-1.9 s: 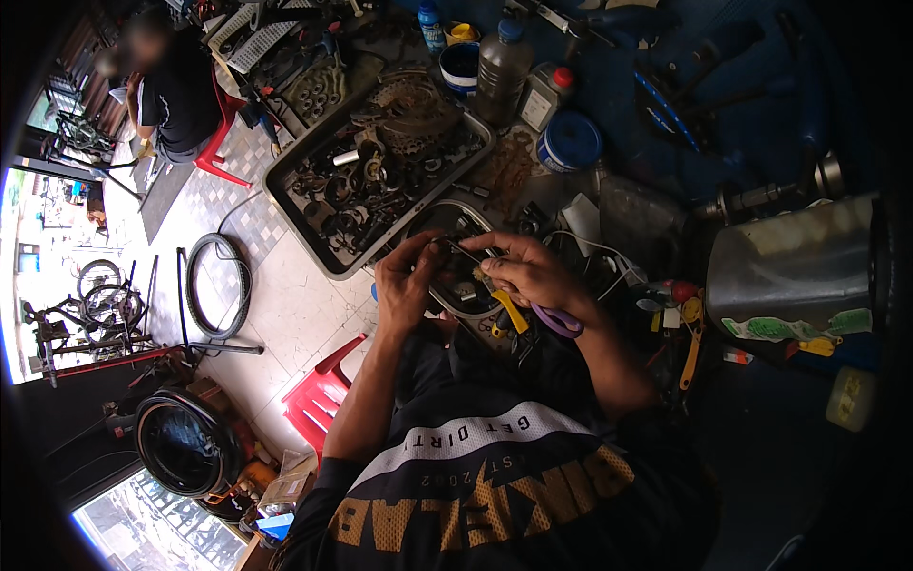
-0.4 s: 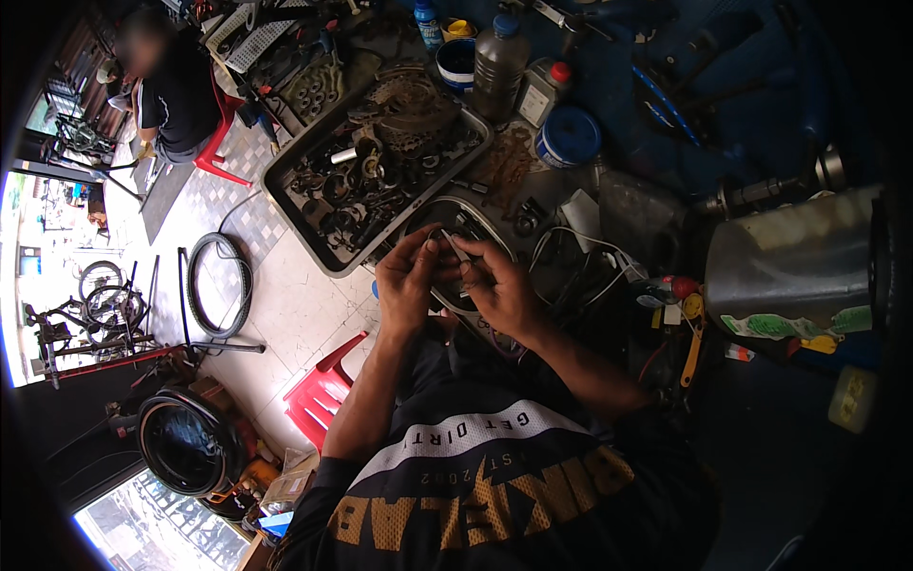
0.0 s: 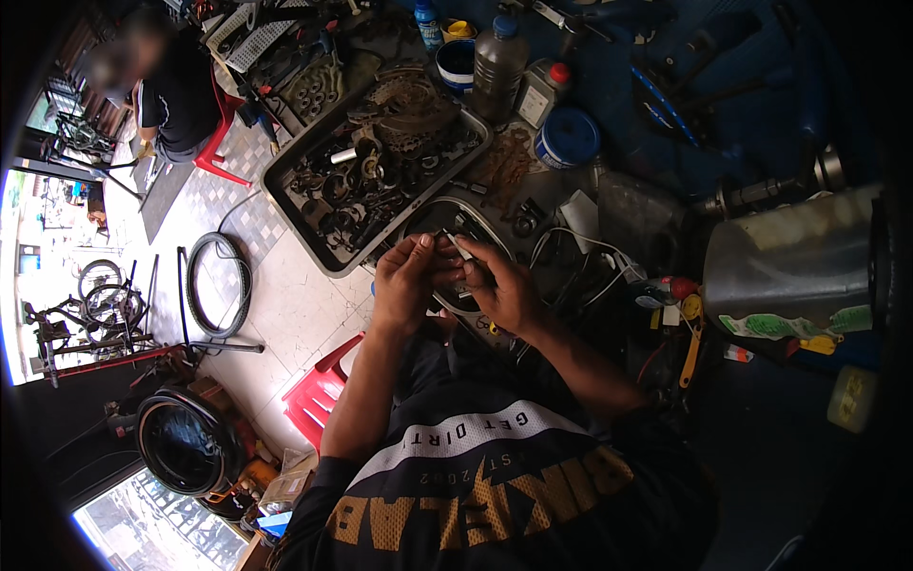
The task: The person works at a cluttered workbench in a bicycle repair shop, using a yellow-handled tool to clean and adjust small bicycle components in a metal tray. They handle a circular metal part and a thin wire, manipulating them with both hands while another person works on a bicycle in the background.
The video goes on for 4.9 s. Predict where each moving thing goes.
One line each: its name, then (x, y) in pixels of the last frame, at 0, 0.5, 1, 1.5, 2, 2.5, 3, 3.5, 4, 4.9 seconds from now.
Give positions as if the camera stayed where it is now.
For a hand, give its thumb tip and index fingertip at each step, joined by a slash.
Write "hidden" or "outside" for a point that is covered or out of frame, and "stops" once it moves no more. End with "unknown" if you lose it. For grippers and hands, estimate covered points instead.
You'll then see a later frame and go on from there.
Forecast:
purple-handled scissors: (479, 284) (500, 266) (509, 289) (498, 299) (496, 295) (501, 292) (485, 302) (479, 293) (480, 297) (507, 273)
left hand: (423, 237)/(443, 239) (411, 236)/(427, 240) (425, 260)/(415, 245) (420, 251)/(425, 240) (422, 253)/(428, 245) (426, 257)/(428, 247) (425, 254)/(430, 245) (421, 248)/(428, 241) (410, 247)/(426, 248) (414, 251)/(430, 260)
right hand: (466, 272)/(462, 239) (485, 260)/(479, 227) (491, 282)/(484, 257) (472, 281)/(460, 257) (466, 276)/(452, 253) (467, 275)/(454, 256) (462, 274)/(451, 253) (460, 277)/(449, 249) (459, 282)/(445, 250) (456, 264)/(456, 235)

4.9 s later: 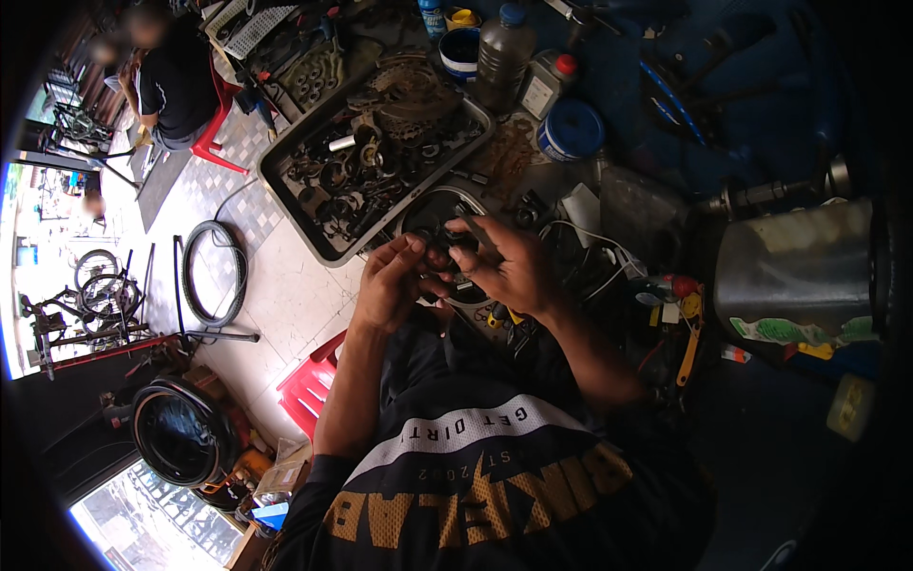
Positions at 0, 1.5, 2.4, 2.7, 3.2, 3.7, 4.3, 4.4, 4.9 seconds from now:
purple-handled scissors: (508, 266) (550, 245) (553, 237) stops
yellow-handled brush: (508, 307) (508, 307) (493, 263) (481, 263) (496, 254) (498, 255) (485, 271) (478, 279) (481, 290)
small metal bearing ring: (432, 250) (407, 250) (440, 255) (438, 249) (448, 239) (450, 243) (442, 246) (446, 247) (449, 251)
left hand: (413, 241)/(429, 250) (410, 249)/(412, 259) (435, 252)/(436, 240) (442, 251)/(444, 237) (440, 245)/(438, 231) (443, 252)/(442, 236) (432, 242)/(435, 230) (433, 244)/(437, 233) (438, 247)/(445, 239)
right hand: (456, 255)/(456, 225) (523, 250)/(539, 218) (479, 254)/(493, 244) (467, 242)/(471, 246) (472, 231)/(483, 241) (482, 235)/(492, 245) (476, 252)/(483, 244) (470, 264)/(475, 253) (477, 269)/(479, 256)

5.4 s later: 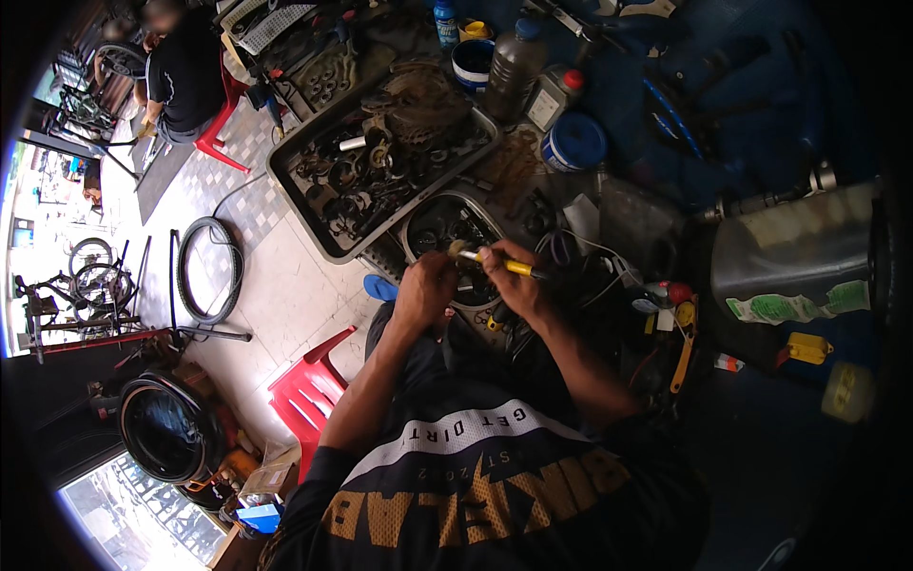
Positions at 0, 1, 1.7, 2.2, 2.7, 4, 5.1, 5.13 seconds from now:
yellow-handled brush: (501, 263) (492, 260) (496, 256) (505, 256) (525, 268) (503, 255) (496, 273) (493, 273)
left hand: (446, 273)/(454, 252) (444, 256)/(447, 240) (440, 249)/(443, 233) (445, 243)/(445, 231) (465, 276)/(474, 262) (443, 246)/(444, 231) stops
right hand: (485, 250)/(488, 259) (470, 256)/(476, 250) (474, 248)/(480, 252) (482, 249)/(490, 258) (507, 260)/(513, 257) (478, 247)/(482, 240) (482, 264)/(485, 261) (477, 266)/(480, 259)

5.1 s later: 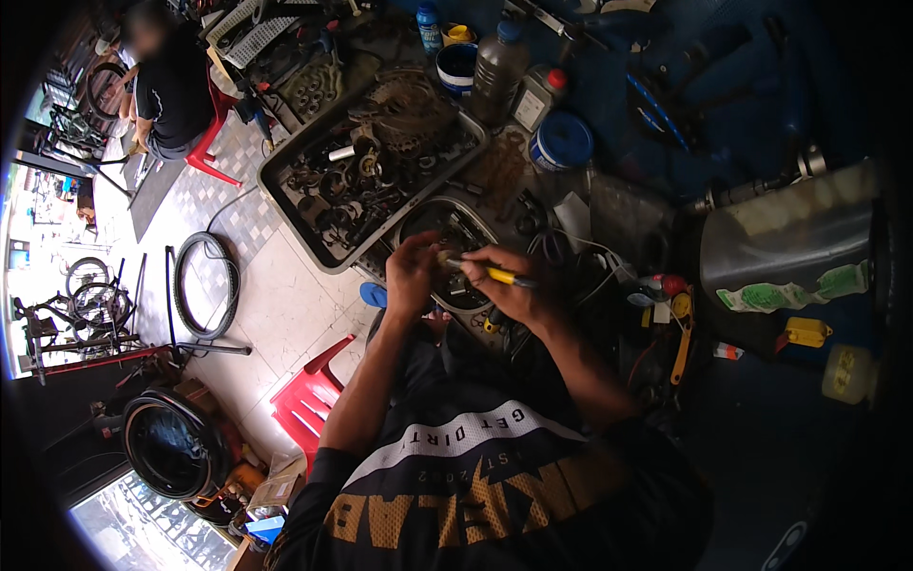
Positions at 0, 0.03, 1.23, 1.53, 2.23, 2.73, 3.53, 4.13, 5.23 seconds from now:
yellow-handled brush: (489, 271) (486, 272) (509, 257) (494, 269) (495, 248) (490, 253) (500, 265) (490, 244) (502, 250)
left hand: (431, 245)/(433, 235) (433, 247)/(434, 237) (439, 249)/(450, 246) (445, 255)/(449, 231) (439, 259)/(443, 244) (440, 259)/(444, 246) (434, 249)/(433, 236) (435, 255)/(438, 242) (440, 250)/(442, 238)
right hand: (474, 263)/(478, 260) (470, 265)/(473, 258) (488, 263)/(486, 245) (478, 278)/(480, 260) (470, 249)/(473, 234) (471, 247)/(475, 235) (478, 264)/(480, 252) (460, 241)/(466, 233) (476, 246)/(481, 243)

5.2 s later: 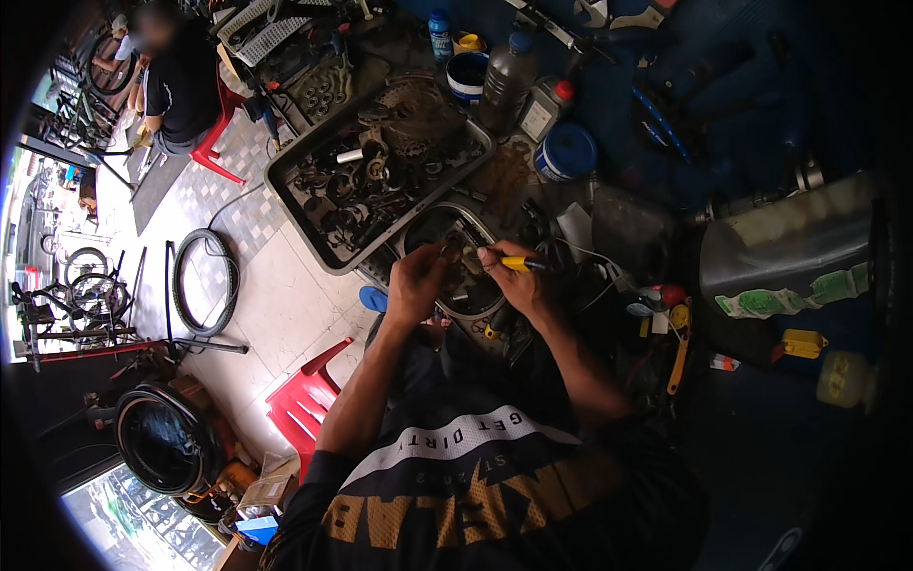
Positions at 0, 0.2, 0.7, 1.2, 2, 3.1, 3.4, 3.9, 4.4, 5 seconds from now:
yellow-handled brush: (505, 261) (502, 271) (489, 278) (488, 284) (497, 279) (495, 270) (497, 266) (490, 289) (500, 262) (495, 275)
right hand: (480, 257)/(485, 254) (479, 272)/(484, 259) (470, 275)/(472, 264) (472, 292)/(471, 277) (482, 283)/(483, 269) (470, 258)/(477, 263) (474, 257)/(481, 266) (475, 291)/(481, 272) (472, 268)/(474, 256) (477, 282)/(478, 264)

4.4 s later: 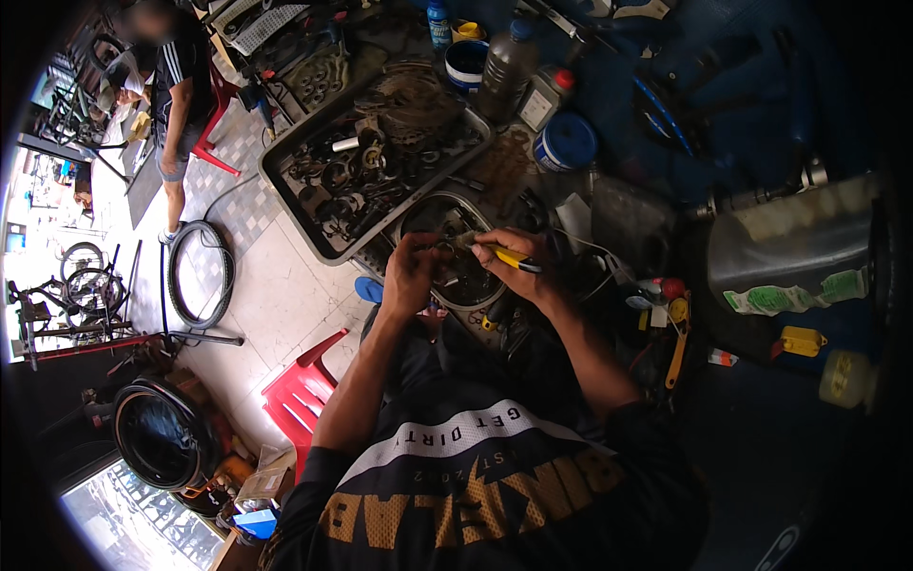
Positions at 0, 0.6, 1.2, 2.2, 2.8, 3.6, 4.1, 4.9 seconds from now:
yellow-handled brush: (498, 253) (493, 265) (498, 272) (494, 250) (535, 250) (533, 256) (530, 256) (500, 281)
left hand: (433, 250)/(436, 237) (434, 247)/(445, 242) (435, 246)/(447, 240) (437, 252)/(435, 237) (466, 283)/(476, 268) (486, 282)/(478, 269) (468, 282)/(474, 270) (443, 249)/(445, 242)
right hand: (470, 258)/(472, 246) (475, 273)/(475, 254) (482, 278)/(481, 264) (467, 238)/(480, 244) (514, 238)/(520, 249) (513, 245)/(518, 252) (510, 247)/(515, 253) (485, 277)/(493, 270)

